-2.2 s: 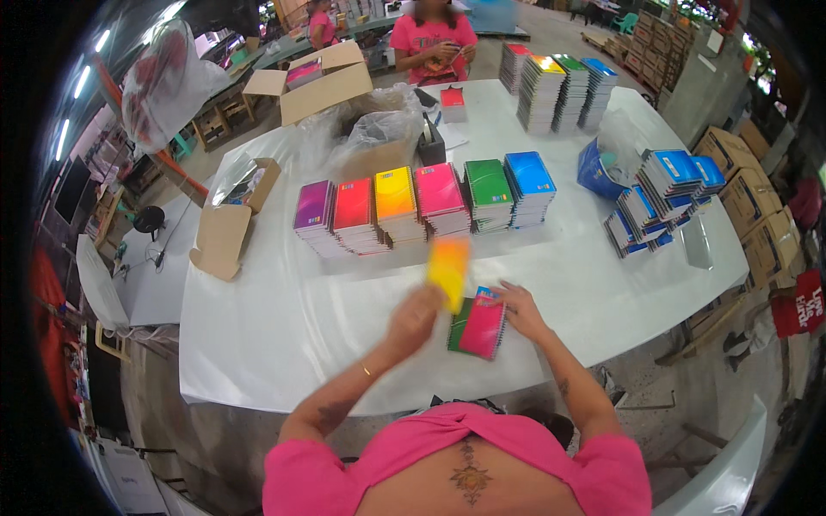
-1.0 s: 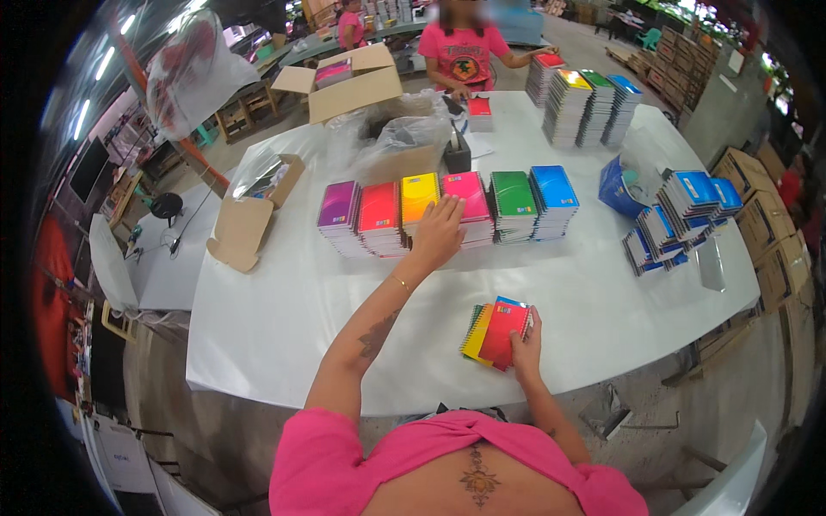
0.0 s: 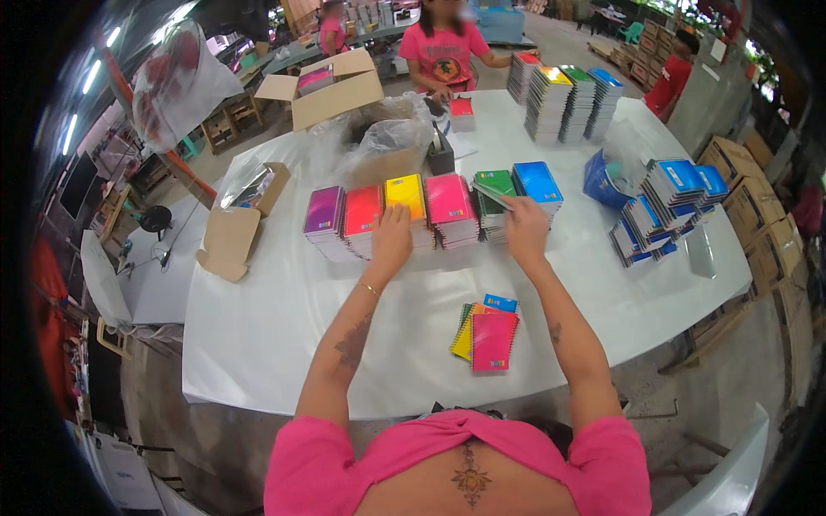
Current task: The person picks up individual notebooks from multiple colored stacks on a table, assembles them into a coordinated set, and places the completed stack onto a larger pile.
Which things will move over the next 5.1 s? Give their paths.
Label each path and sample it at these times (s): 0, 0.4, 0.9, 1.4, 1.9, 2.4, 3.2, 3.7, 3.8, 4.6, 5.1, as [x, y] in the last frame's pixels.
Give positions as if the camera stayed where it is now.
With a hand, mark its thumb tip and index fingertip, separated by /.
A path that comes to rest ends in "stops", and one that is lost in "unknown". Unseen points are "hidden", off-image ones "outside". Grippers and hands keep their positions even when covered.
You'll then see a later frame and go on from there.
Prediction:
green spiral notebook: [494, 195] [498, 344] hidden hidden hidden hidden hidden hidden hidden hidden hidden
yellow spiral notebook: [404, 196] [480, 332] [499, 342] [500, 340] [517, 337] [515, 328] hidden hidden hidden hidden hidden
purple spiral notebook: [324, 209] [324, 209] [326, 201] [328, 201] [489, 323] [489, 330] hidden hidden hidden hidden hidden
left hand: [413, 220]/[415, 201] [490, 290]/[483, 283] [346, 229]/[345, 205] [338, 223]/[339, 203] [490, 360]/[495, 337] [493, 335]/[465, 310] [478, 354]/[470, 309] [479, 370]/[473, 329] [478, 369]/[473, 329] [474, 367]/[470, 333] [472, 368]/[468, 333]
right hand: [515, 221]/[511, 206] [520, 323]/[511, 319] [501, 341]/[523, 320] [498, 344]/[522, 326] [514, 334]/[523, 326] [501, 330]/[521, 318] [484, 353]/[511, 315] [473, 370]/[500, 333] stops

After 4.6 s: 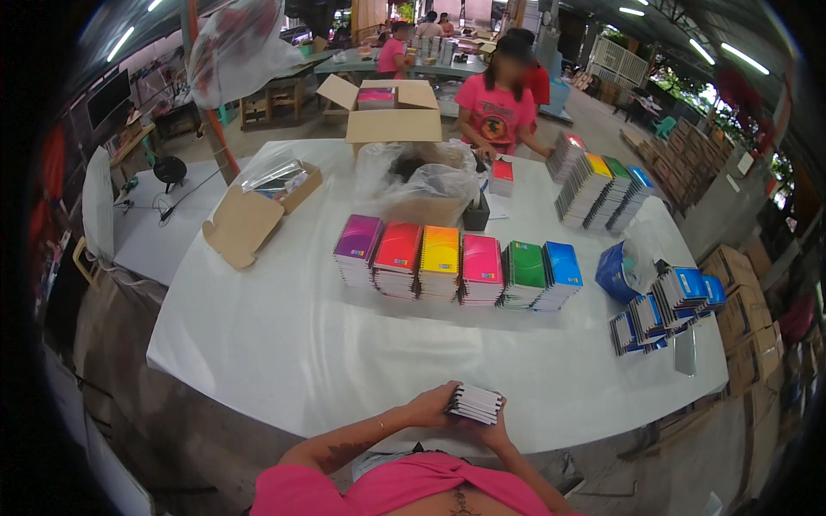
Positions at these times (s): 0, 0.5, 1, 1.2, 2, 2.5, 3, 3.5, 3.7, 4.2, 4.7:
left hand: [460, 420]/[462, 388] [456, 421]/[459, 387] [453, 421]/[457, 386] [454, 421]/[458, 386] [457, 421]/[457, 386] [456, 420]/[458, 386] [456, 420]/[454, 385] [460, 416]/[457, 367] [488, 420]/[500, 369] [475, 423]/[494, 380] [478, 420]/[501, 380]

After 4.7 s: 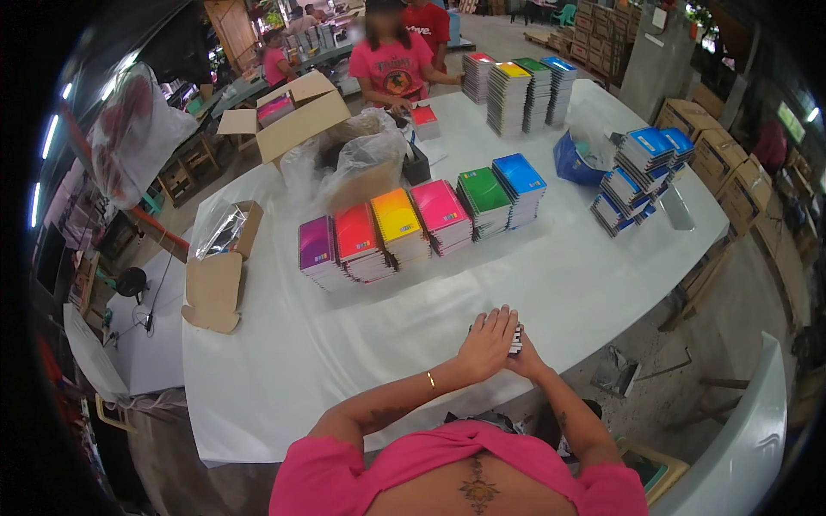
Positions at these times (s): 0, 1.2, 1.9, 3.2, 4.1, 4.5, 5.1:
stack of assorted spiral notebooks: [512, 339] [658, 393] [683, 383] [592, 307] [573, 318] stops
left hand: [510, 358]/[513, 310] [654, 399]/[667, 389] [679, 367]/[675, 364] [571, 328]/[577, 290] [548, 311]/[549, 301] [544, 304]/[545, 296] [543, 319]/[554, 300]
right hand: [492, 360]/[504, 329] [660, 346]/[632, 342] [681, 382]/[668, 367] [609, 325]/[607, 282] [573, 336]/[595, 291] [570, 337]/[597, 291] [567, 335]/[586, 291]

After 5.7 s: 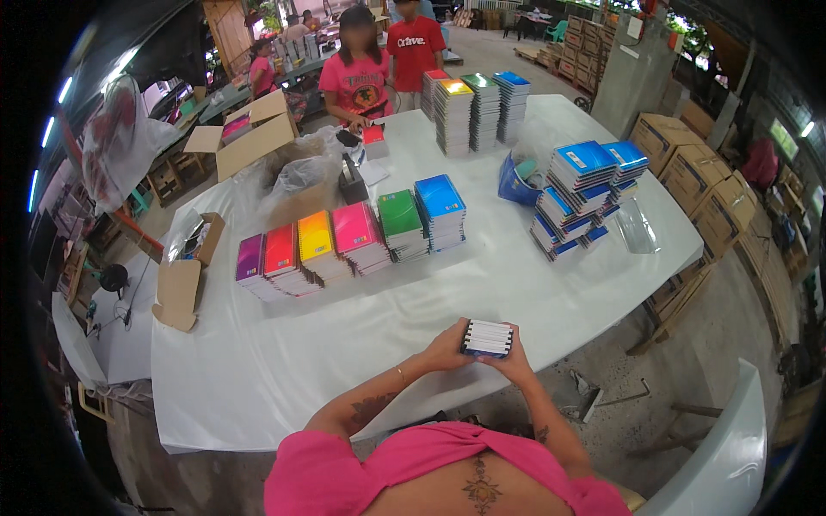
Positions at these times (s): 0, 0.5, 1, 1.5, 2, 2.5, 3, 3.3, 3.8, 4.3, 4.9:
stack of assorted spiral notebooks: [488, 339] [498, 344] [488, 343] [488, 343] [490, 342] [493, 343] [477, 336] [487, 333] [504, 330] [581, 299] [612, 264]
left hand: [475, 358]/[473, 326] [504, 370]/[510, 323] [380, 468]/[473, 425] outside outside outside [525, 353]/[529, 313] [513, 354]/[523, 318] [508, 320]/[484, 304] [522, 322]/[509, 302] [435, 315]/[424, 301]
right hand: [478, 359]/[497, 326] [483, 357]/[501, 326] [477, 364]/[494, 335] [478, 365]/[496, 335] [479, 365]/[496, 337] [481, 365]/[498, 337] [497, 358]/[502, 341] [499, 354]/[503, 336] [520, 348]/[524, 334] [601, 301]/[594, 300] [629, 268]/[621, 280]

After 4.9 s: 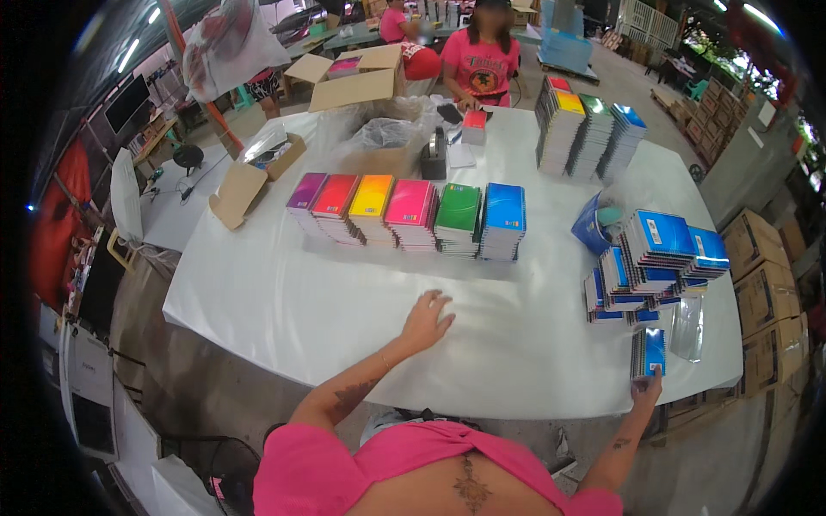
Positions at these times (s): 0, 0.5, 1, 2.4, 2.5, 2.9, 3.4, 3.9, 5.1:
blue spiral notebook: [505, 206] [505, 206] [529, 249] [437, 351] [437, 351] hidden hidden hidden hidden
green spiral notebook: [458, 208] [459, 205] [439, 204] [353, 335] [353, 335] [353, 335] [353, 335] hidden hidden
pink spiral notebook: [409, 201] [409, 201] [409, 201] [394, 222] [407, 276] [425, 347] [425, 347] hidden hidden
red spiral notebook: [334, 193] [334, 193] [334, 193] [334, 189] [335, 191] [400, 264] [420, 332] hidden hidden
green spiral notebook: hidden hidden hidden [453, 206] [453, 206] [453, 206] [453, 207] [444, 348] hidden
yellow spiral notebook: [370, 195] [370, 195] [370, 195] [370, 195] [370, 195] [370, 195] [373, 194] [423, 335] [411, 344]
red spiral notebook: hidden hidden hidden hidden hidden [336, 192] [336, 192] [336, 192] [435, 348]
left hand: [453, 318]/[450, 300] [472, 242]/[473, 210] [439, 221]/[446, 201] [345, 215]/[347, 200] [341, 212]/[343, 197] [385, 301]/[392, 288] [368, 218]/[373, 201] [410, 362]/[419, 353] [449, 304]/[436, 316]
right hand: [663, 367]/[650, 374] [514, 272]/[525, 246] [536, 260]/[534, 249] [434, 242]/[432, 228] [449, 282]/[441, 271] [470, 332]/[453, 326] [455, 237]/[456, 218] [474, 332]/[464, 313] [462, 340]/[468, 330]

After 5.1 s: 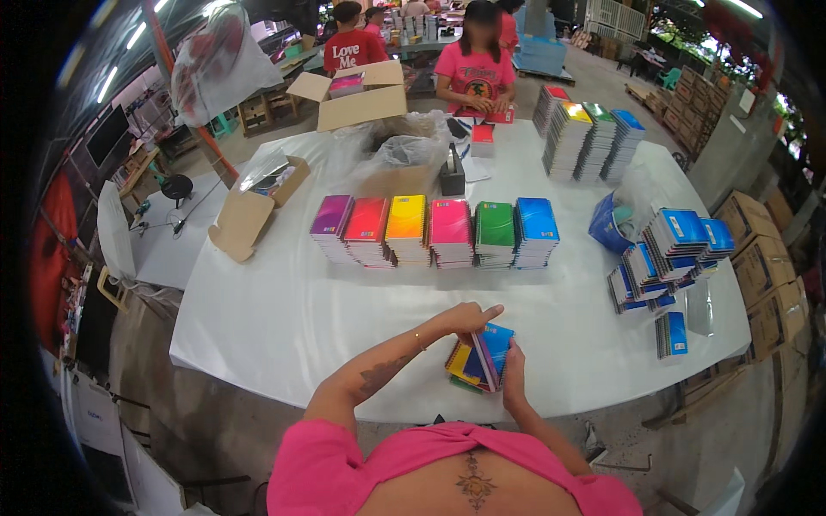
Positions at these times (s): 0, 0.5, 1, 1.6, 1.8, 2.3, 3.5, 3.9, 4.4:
purple spiral notebook: [332, 215] [332, 215] [332, 214] [330, 215] [332, 215] [473, 329] hidden hidden hidden
left hand: [493, 316]/[478, 330] [469, 337]/[464, 337] [347, 236]/[345, 214] [339, 237]/[342, 221] [330, 228]/[331, 214] [457, 349]/[463, 331] [463, 376]/[463, 341] [476, 383]/[473, 347] [511, 384]/[523, 344]
right hand: [506, 349]/[507, 339] [495, 361]/[508, 339] [489, 364]/[512, 339] [485, 366]/[509, 342] [483, 364]/[507, 341] [482, 365]/[506, 342] [473, 375]/[506, 337] [467, 381]/[495, 348] [494, 370]/[498, 353]

